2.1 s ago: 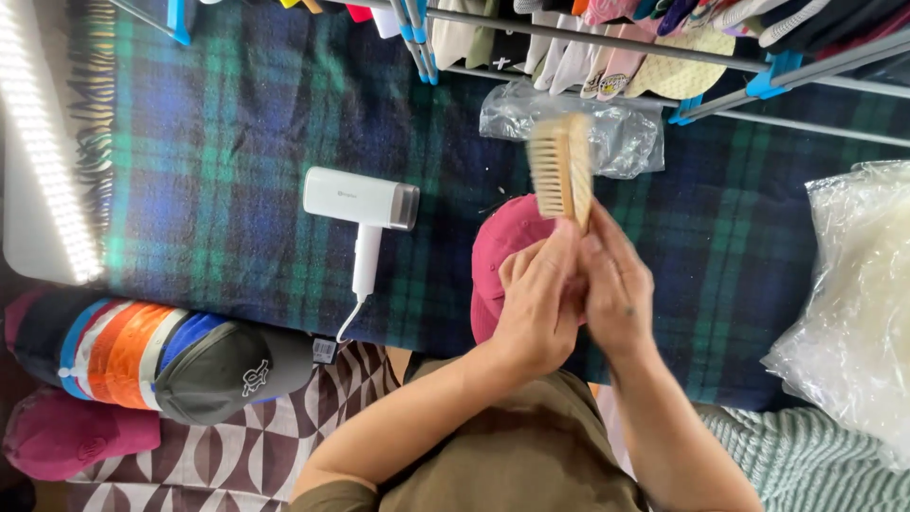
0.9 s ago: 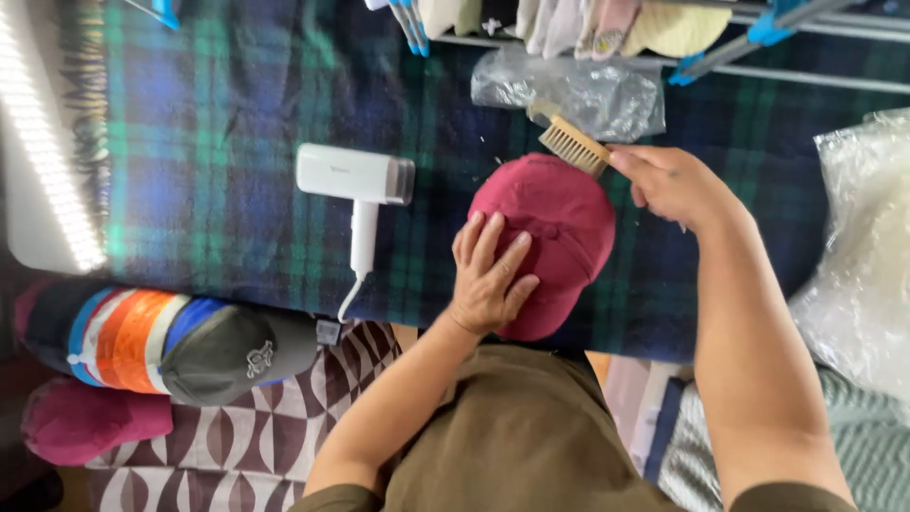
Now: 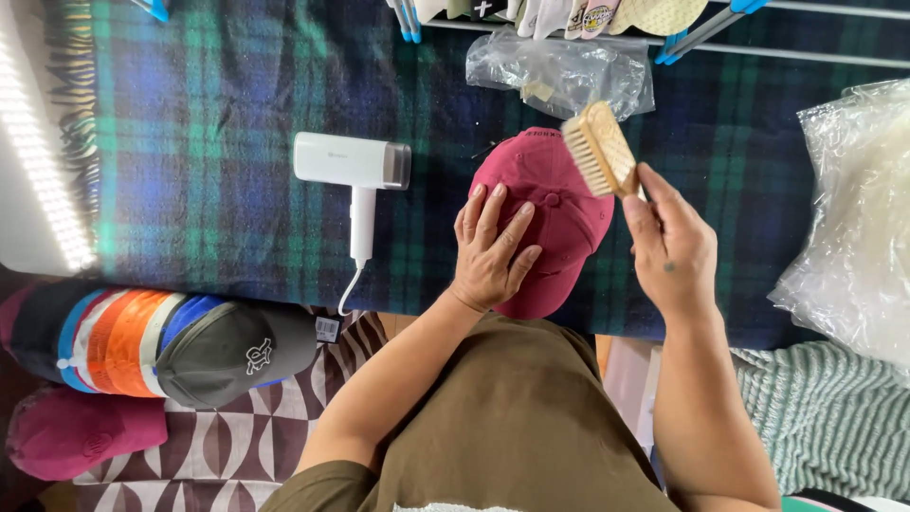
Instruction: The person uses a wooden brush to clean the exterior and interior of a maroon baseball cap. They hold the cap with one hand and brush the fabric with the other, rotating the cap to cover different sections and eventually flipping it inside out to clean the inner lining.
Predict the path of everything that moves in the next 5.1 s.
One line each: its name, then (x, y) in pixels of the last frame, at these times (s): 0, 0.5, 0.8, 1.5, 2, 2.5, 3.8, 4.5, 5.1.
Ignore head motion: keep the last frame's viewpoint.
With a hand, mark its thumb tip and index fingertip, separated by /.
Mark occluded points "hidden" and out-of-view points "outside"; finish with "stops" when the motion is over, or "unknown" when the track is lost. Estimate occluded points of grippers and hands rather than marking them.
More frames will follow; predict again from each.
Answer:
wooden brush: (609, 164) (564, 188) (637, 186) (629, 249) (584, 191) (627, 231) (618, 232) (641, 242) (638, 222)
left hand: (540, 249)/(532, 206) (515, 266)/(483, 214) (494, 267)/(459, 223) (497, 263)/(478, 239) (495, 263)/(475, 241) (497, 263)/(477, 240) (498, 258)/(481, 234) (497, 261)/(479, 237) (489, 263)/(472, 241)
right hand: (632, 200)/(641, 166) (583, 216)/(590, 206) (647, 215)/(651, 199) (633, 279)/(614, 275) (599, 225)/(608, 208) (632, 262)/(615, 256) (622, 242)/(608, 263) (641, 275)/(626, 278) (646, 241)/(634, 258)

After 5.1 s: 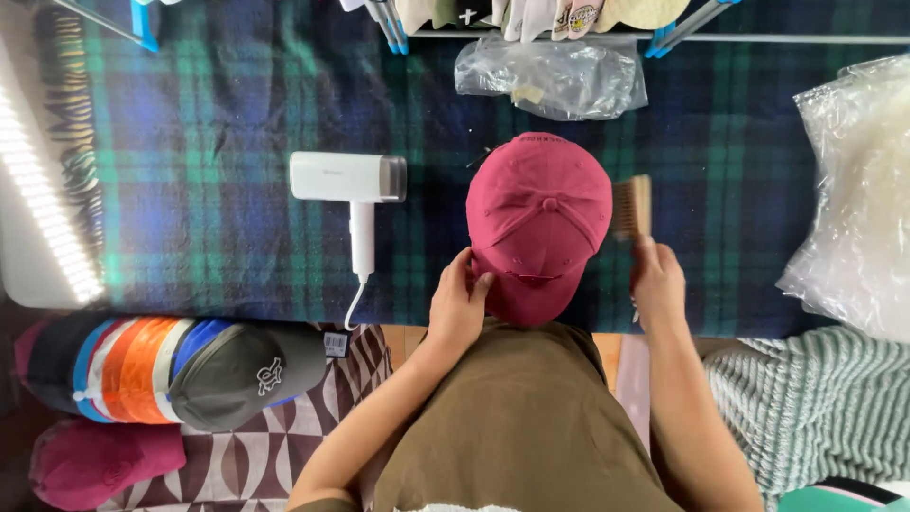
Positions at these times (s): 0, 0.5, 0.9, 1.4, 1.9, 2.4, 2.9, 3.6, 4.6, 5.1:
maroon baseball cap: (539, 226) (539, 199) (539, 199) (539, 199) (530, 221) (516, 229) (519, 237) (526, 224) (536, 221) (542, 215)
wooden brush: (637, 219) (588, 223) (591, 223) (562, 217) (566, 130) (442, 246) (462, 203) (437, 240) (568, 262) (498, 298)
left hand: (489, 271)/(471, 250) (481, 284)/(461, 253) (477, 279)/(471, 259) (558, 234)/(562, 186) (542, 135)/(535, 133) (437, 263)/(424, 244) (456, 236)/(437, 197) (434, 269)/(417, 248) (480, 276)/(480, 262) (455, 256)/(482, 265)
right hand: (646, 238)/(636, 255) (581, 262)/(582, 257) (582, 277)/(598, 264) (579, 240)/(582, 228) (583, 194)/(586, 174) (549, 160)/(543, 132) (554, 158)/(546, 134) (576, 149)/(576, 127) (578, 299)/(592, 272) (517, 322)/(529, 306)

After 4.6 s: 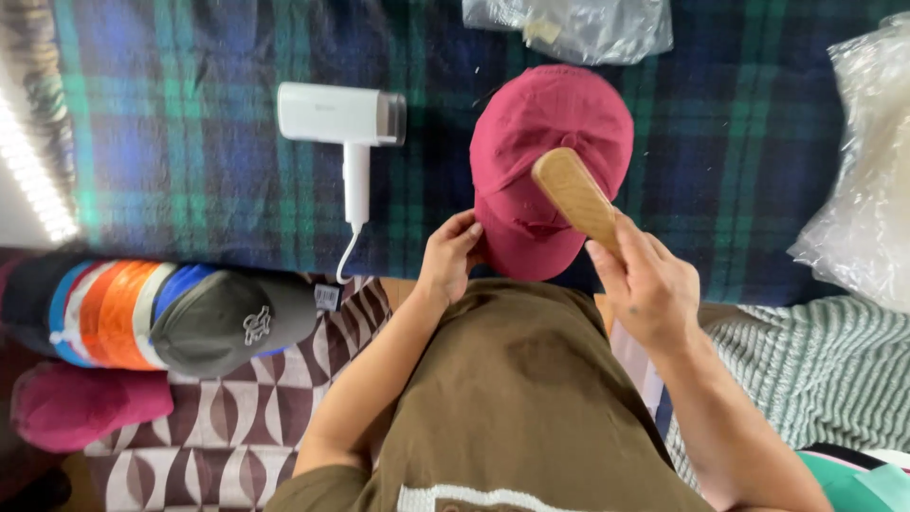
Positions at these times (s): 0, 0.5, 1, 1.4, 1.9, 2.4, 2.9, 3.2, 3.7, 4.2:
wooden brush: (583, 205) (503, 245) (515, 271) (555, 278) (575, 266) (651, 226) (698, 144) (663, 170) (590, 236) (614, 119)
left hand: (483, 225)/(484, 210) (457, 202)/(486, 213) (478, 213)/(486, 212) stops
right hand: (591, 246)/(609, 216) (521, 272)/(535, 256) (535, 292)/(553, 285) (572, 303)/(584, 284) (595, 281)/(603, 271) (665, 249)/(675, 235) (684, 189)/(697, 194) (653, 209)/(663, 218) (597, 265)/(612, 254) (635, 156)/(651, 177)

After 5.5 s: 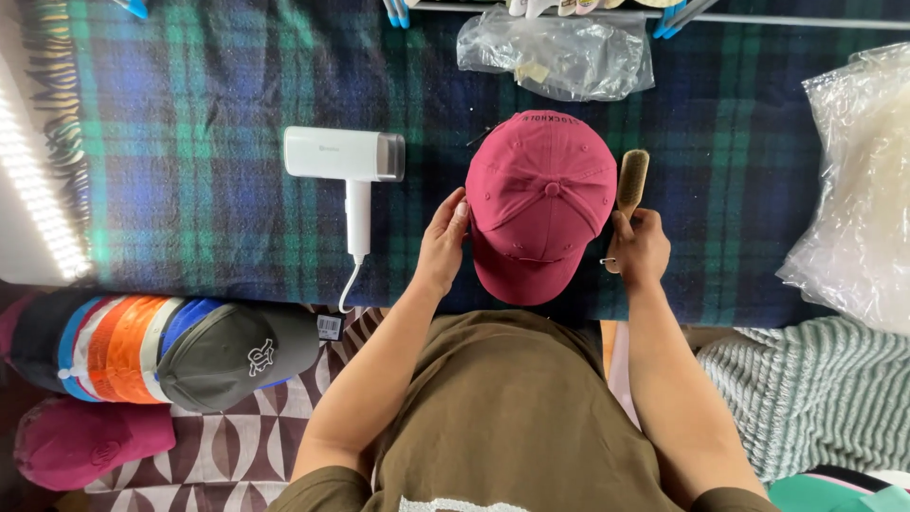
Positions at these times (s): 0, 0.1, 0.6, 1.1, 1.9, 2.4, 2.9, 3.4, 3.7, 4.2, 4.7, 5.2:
maroon baseball cap: (539, 205) (538, 204) (541, 207) (540, 203) (540, 124) (587, 235) (538, 251) (551, 273) (554, 272) (568, 269) (548, 278) (575, 269)
wooden brush: (630, 191) (637, 184) (643, 182) (643, 182) (643, 182) (643, 182) (643, 182) (637, 191) (691, 196) (511, 266) (596, 226) (529, 261)
left hand: (466, 204)/(464, 188) (462, 201)/(460, 184) (470, 184)/(470, 170) (472, 183)/(473, 160) (465, 139)/(469, 130) (464, 237)/(469, 196) (463, 263)/(466, 245) (499, 266)/(501, 244) (506, 271)/(510, 242) (514, 290)/(517, 258) (519, 313)/(513, 256) (521, 310)/(506, 244)
right hand: (613, 215)/(634, 216) (623, 206)/(653, 201) (624, 176)/(585, 159) (639, 176)/(598, 152) (628, 87)/(603, 106) (703, 269)/(742, 193) (614, 225)/(620, 240) (609, 235)/(640, 225) (669, 251)/(685, 242) (541, 304)/(539, 272) (590, 275)/(592, 246) (562, 300)/(549, 274)

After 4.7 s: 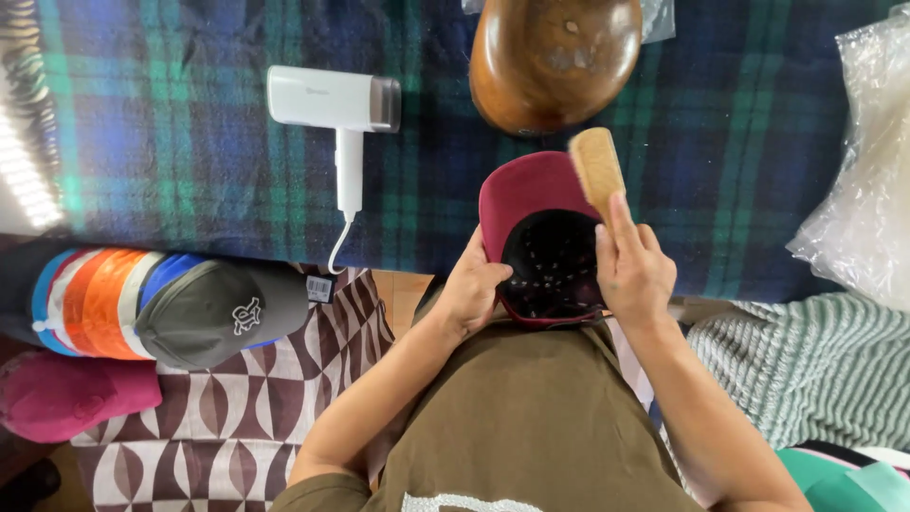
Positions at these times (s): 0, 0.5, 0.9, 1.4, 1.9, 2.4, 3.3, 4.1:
maroon baseball cap: (546, 238) (575, 229) (586, 228) (575, 224) (575, 229) (564, 234) (559, 224) (573, 225)
wooden brush: (601, 181) (526, 217) (543, 203) (516, 232) (506, 238) (647, 165) (737, 143) (593, 125)
left hand: (513, 274)/(510, 213) (515, 270)/(503, 199) (521, 271)/(512, 196) (515, 271)/(506, 201) (512, 270)/(510, 221) (515, 271)/(503, 204) (493, 251)/(467, 187) (506, 234)/(520, 212)
right hand: (591, 234)/(596, 202) (559, 260)/(548, 231) (565, 250)/(566, 218) (549, 276)/(542, 242) (548, 281)/(540, 256) (627, 223)/(640, 189) (681, 209)/(743, 178) (663, 157)/(673, 137)

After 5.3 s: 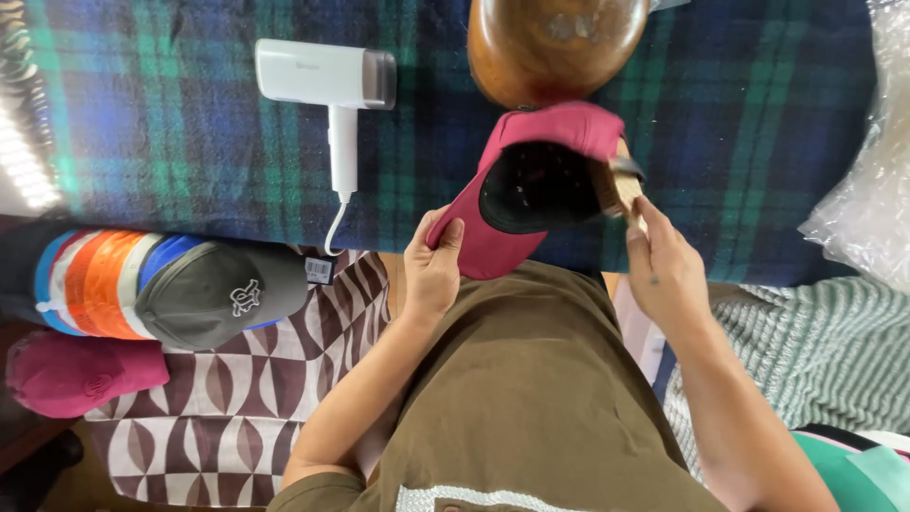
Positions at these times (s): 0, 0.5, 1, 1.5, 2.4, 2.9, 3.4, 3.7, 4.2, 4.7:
maroon baseball cap: (533, 185) (562, 185) (537, 206) (595, 184) (533, 176) (531, 146) (524, 167) (523, 156) (521, 141) (504, 223)
wooden brush: (620, 185) (537, 205) (578, 194) (610, 184) (642, 35) (660, 33) (546, 197) (605, 184) (526, 226) (533, 195)
left hand: (459, 220)/(468, 209) (472, 221)/(484, 212) (487, 219)/(489, 203) (543, 204)/(541, 186) (446, 212)/(451, 111) (482, 189)/(473, 150) (466, 184)/(460, 160) (460, 180)/(451, 159) (463, 156)/(448, 125) (513, 116)/(531, 87)
right hand: (635, 231)/(640, 197) (571, 254)/(564, 221) (610, 242)/(606, 207) (632, 241)/(630, 203) (605, 112)/(632, 105) (613, 106)/(633, 103) (577, 249)/(578, 223) (604, 237)/(622, 211) (545, 265)/(548, 243) (572, 219)/(553, 203)

